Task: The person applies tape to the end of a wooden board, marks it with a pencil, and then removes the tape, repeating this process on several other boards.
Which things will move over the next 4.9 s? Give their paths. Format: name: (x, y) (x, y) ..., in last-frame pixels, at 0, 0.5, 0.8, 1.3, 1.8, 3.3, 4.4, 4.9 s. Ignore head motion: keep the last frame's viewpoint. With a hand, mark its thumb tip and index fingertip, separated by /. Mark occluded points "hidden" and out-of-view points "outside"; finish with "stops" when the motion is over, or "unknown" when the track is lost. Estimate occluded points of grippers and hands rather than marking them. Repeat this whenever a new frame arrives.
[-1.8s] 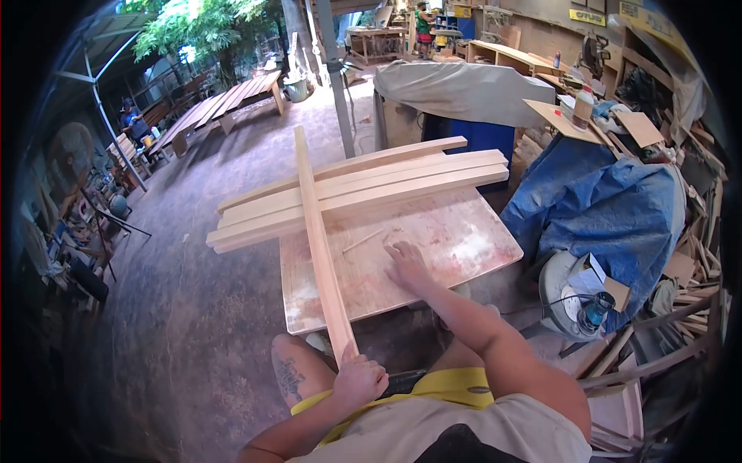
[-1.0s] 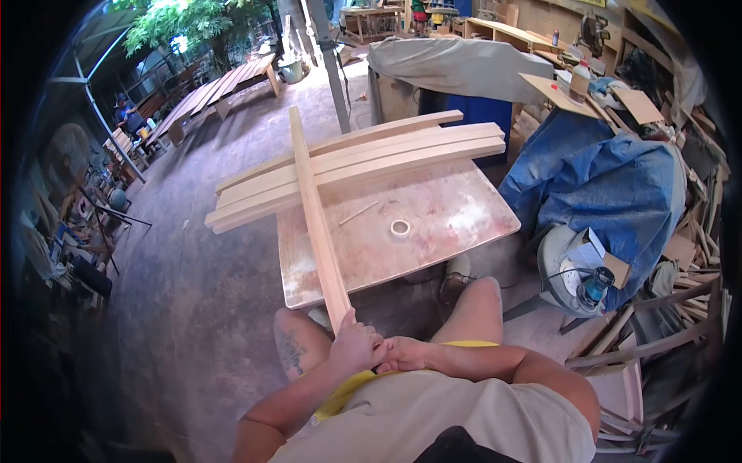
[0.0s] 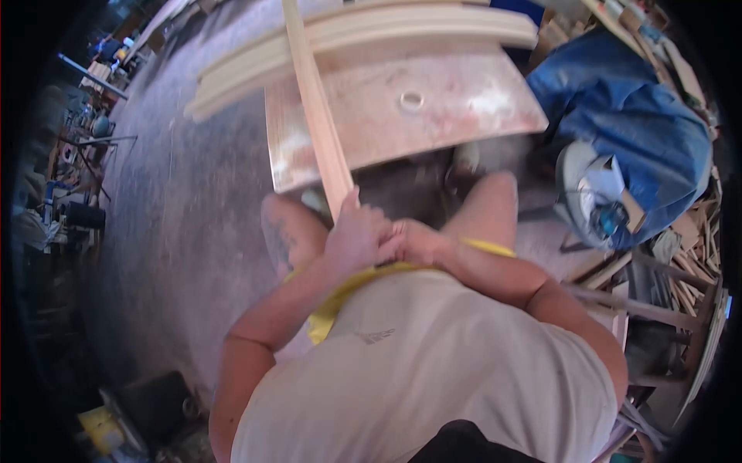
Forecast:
long pale wooden board: (313, 98) (334, 138) (334, 157) (340, 156) (333, 138) (303, 90) (312, 92) (311, 91)
wooden pencil: (364, 93) (364, 93) (364, 93) (364, 93) (364, 93) (486, 110) (471, 228) (460, 232)
strip of masking tape: hidden (384, 238) (382, 239) (374, 242) hidden (381, 237) (370, 179) (367, 178)
left hand: (399, 240)/(381, 241) (366, 199)/(342, 167) (362, 231)/(353, 221) (368, 236)/(366, 235) (366, 227)/(368, 219) (336, 223)/(388, 171) (290, 163)/(377, 111) (283, 162)/(374, 107)
right hand: (380, 253)/(373, 249) (381, 243)/(376, 243) (377, 248)/(375, 246) (376, 235)/(378, 233) (366, 203)/(365, 213) (463, 105)/(473, 106) (389, 189)/(399, 191) (382, 185)/(392, 183)

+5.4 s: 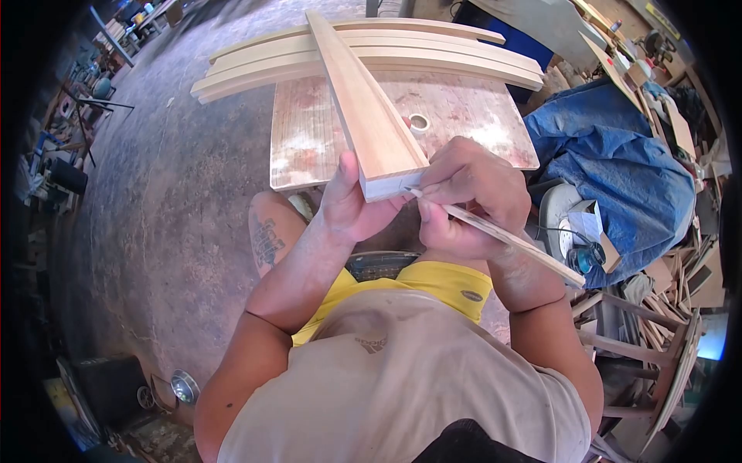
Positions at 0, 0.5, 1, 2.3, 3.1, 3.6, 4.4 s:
long pale wooden board: (356, 95) (358, 98) (358, 98) (364, 86) (333, 121) (248, 87) (291, 67)
wooden pencil: (499, 234) (484, 240) (488, 235) (456, 205) (509, 171) (445, 32) hidden
strip of masking tape: (392, 185) (395, 189) (395, 189) hidden hidden hidden (120, 230)
left hand: (317, 154)/(407, 124) (316, 156)/(410, 123) (319, 159)/(407, 125) (344, 63)/(362, 70) (179, 145)/(208, 103) (148, 166)/(154, 113) (304, 79)/(219, 44)
right hand: (417, 199)/(433, 202) (410, 200)/(426, 201) (416, 193)/(432, 193) (432, 214)/(424, 194) (503, 167)/(501, 122) (435, 20)/outside (471, 19)/(463, 2)

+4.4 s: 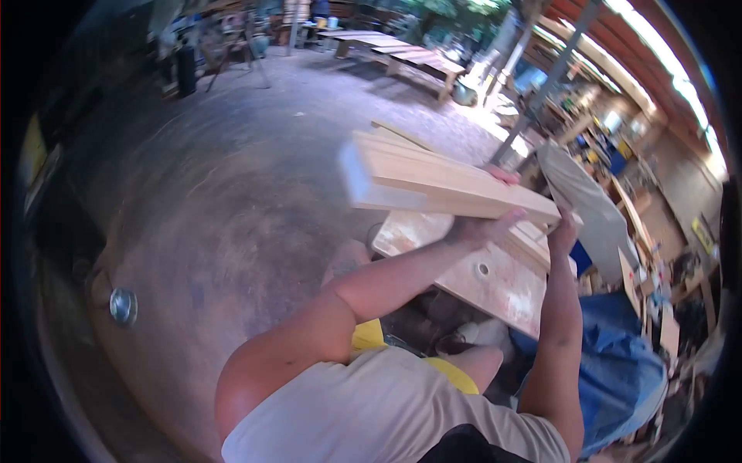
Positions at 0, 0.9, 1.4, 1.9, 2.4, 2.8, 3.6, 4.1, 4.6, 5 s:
long pale wooden board: (470, 191) (452, 232) (438, 224) (432, 206) (411, 210) (436, 220) (486, 223) (487, 188) (470, 168) (467, 176)
stack of wooden boards: (522, 241) (522, 241) (522, 241) (522, 241) (522, 241) (522, 241) (522, 241) (522, 241) (475, 177) (468, 184)
wooden pencil: hidden (491, 258) (487, 282) (450, 241) hidden hidden (467, 268) stops
left hand: (521, 215)/(507, 178) (393, 182)/(405, 183) (394, 193)/(392, 191) (379, 184)/(375, 178) (381, 184)/(375, 176) (450, 212)/(447, 199) (477, 278)/(485, 267) (469, 182)/(469, 173) (467, 177)/(454, 174) (467, 177)/(453, 175)
right hand: (555, 218)/(557, 206) (487, 261)/(492, 236) (480, 272)/(484, 262) (459, 239)/(460, 238) (455, 271)/(451, 262) (464, 244)/(474, 218) (507, 258)/(521, 246) (518, 231)/(530, 219) (516, 203)/(522, 192) (516, 196)/(518, 185)

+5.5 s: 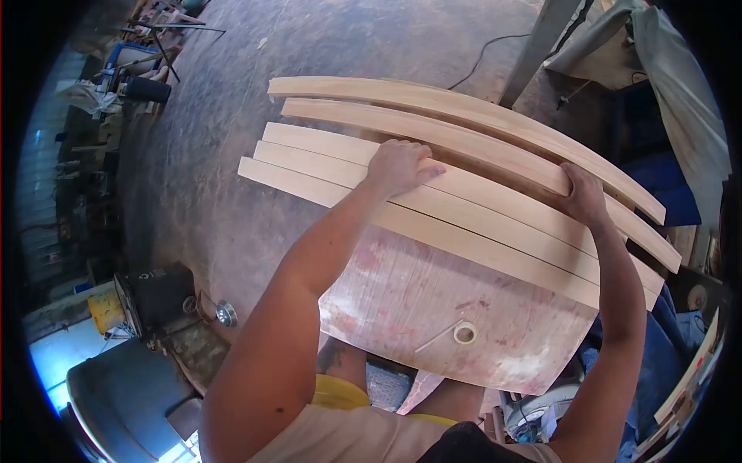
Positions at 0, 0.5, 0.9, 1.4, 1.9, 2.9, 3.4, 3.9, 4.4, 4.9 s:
long pale wooden board: (475, 146) (471, 147) (485, 158) (508, 146) stops
long pale wooden board: (481, 112) (481, 112) (481, 112) (511, 123) (482, 77) (318, 385) (319, 325) (315, 299) (302, 356) (285, 433)
stack of wooden boards: (450, 211) (449, 209) (468, 217) (485, 197) stops
strip of masking tape: hidden hidden hidden hidden hidden (209, 401) hidden hidden hidden (291, 449)
left hand: (443, 170)/(423, 159) (441, 168)/(426, 157) (441, 166)/(429, 160) (444, 165)/(431, 158) (442, 168)/(426, 151) (242, 385)/(229, 374) (285, 393)/(287, 382) (289, 382)/(293, 372) (287, 410)/(293, 395) (272, 461)/(291, 452)
right hand: (557, 197)/(563, 167) (551, 195)/(556, 165) (549, 197)/(554, 168) (524, 146)/(536, 125) (556, 142)/(574, 113) (376, 415)/(383, 407) (349, 323)/(324, 309) (344, 266)/(321, 253) (344, 336)/(354, 315) outside

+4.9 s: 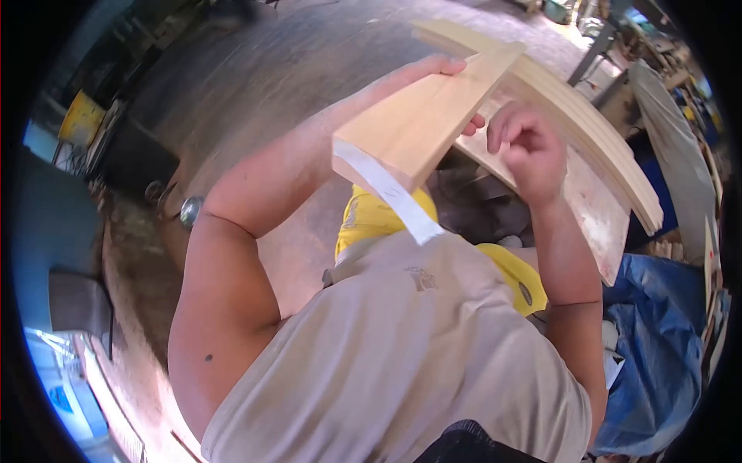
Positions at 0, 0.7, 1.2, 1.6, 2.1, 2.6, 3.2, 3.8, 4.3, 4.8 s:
long pale wooden board: (446, 104) (537, 158) (566, 176) (547, 157) (541, 124) (523, 104) (522, 110) (523, 109) (527, 104) (527, 104)
strip of masking tape: (388, 191) (548, 289) (598, 293) (540, 303) (527, 224) (507, 160) (578, 185) (588, 208) (605, 251) (614, 285)
left hand: (458, 67)/(475, 104) (548, 128)/(549, 153) (568, 223)/(565, 228) (538, 137)/(545, 160) (543, 107)/(544, 114) (524, 110)/(526, 119) (525, 138)/(524, 140) (523, 137)/(517, 123) (524, 142)/(514, 118) (524, 144)/(516, 119)
right hand: (502, 158)/(503, 138) (544, 313)/(559, 302) (615, 282)/(601, 272) (538, 292)/(531, 289) (543, 211)/(536, 210) (520, 158)/(515, 157) (579, 181)/(578, 172) (594, 203)/(596, 204) (622, 294)/(621, 292) (616, 282)/(613, 285)

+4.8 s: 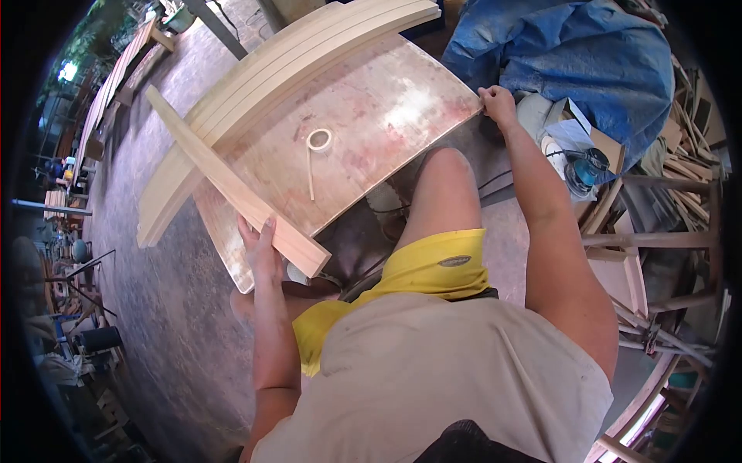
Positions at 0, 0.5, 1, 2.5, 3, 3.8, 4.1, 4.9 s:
long pale wooden board: (228, 183) (223, 187) (216, 184) (216, 184) (216, 184) (216, 184) (216, 184) (247, 160)
wooden pencil: (311, 174) (311, 174) (311, 174) (358, 145) (269, 120) (251, 126) (240, 130) hidden
roll of masking tape: (319, 140) (319, 140) (302, 171) (307, 204) (307, 209) (316, 193) (321, 177) (370, 214)
left hand: (272, 219)/(245, 206) (267, 218)/(222, 208) (286, 200)/(277, 184) (286, 204)/(284, 203) (286, 210)/(284, 208) (290, 208)/(288, 206) (299, 204)/(292, 188) (343, 190)/(330, 182)
right hand: (479, 94)/(482, 98) (344, 145)/(338, 132) (315, 182)/(307, 175) (384, 142)/(379, 137) (285, 120)/(279, 108) (309, 207)/(300, 189) (312, 184)/(308, 178) (364, 222)/(364, 215)

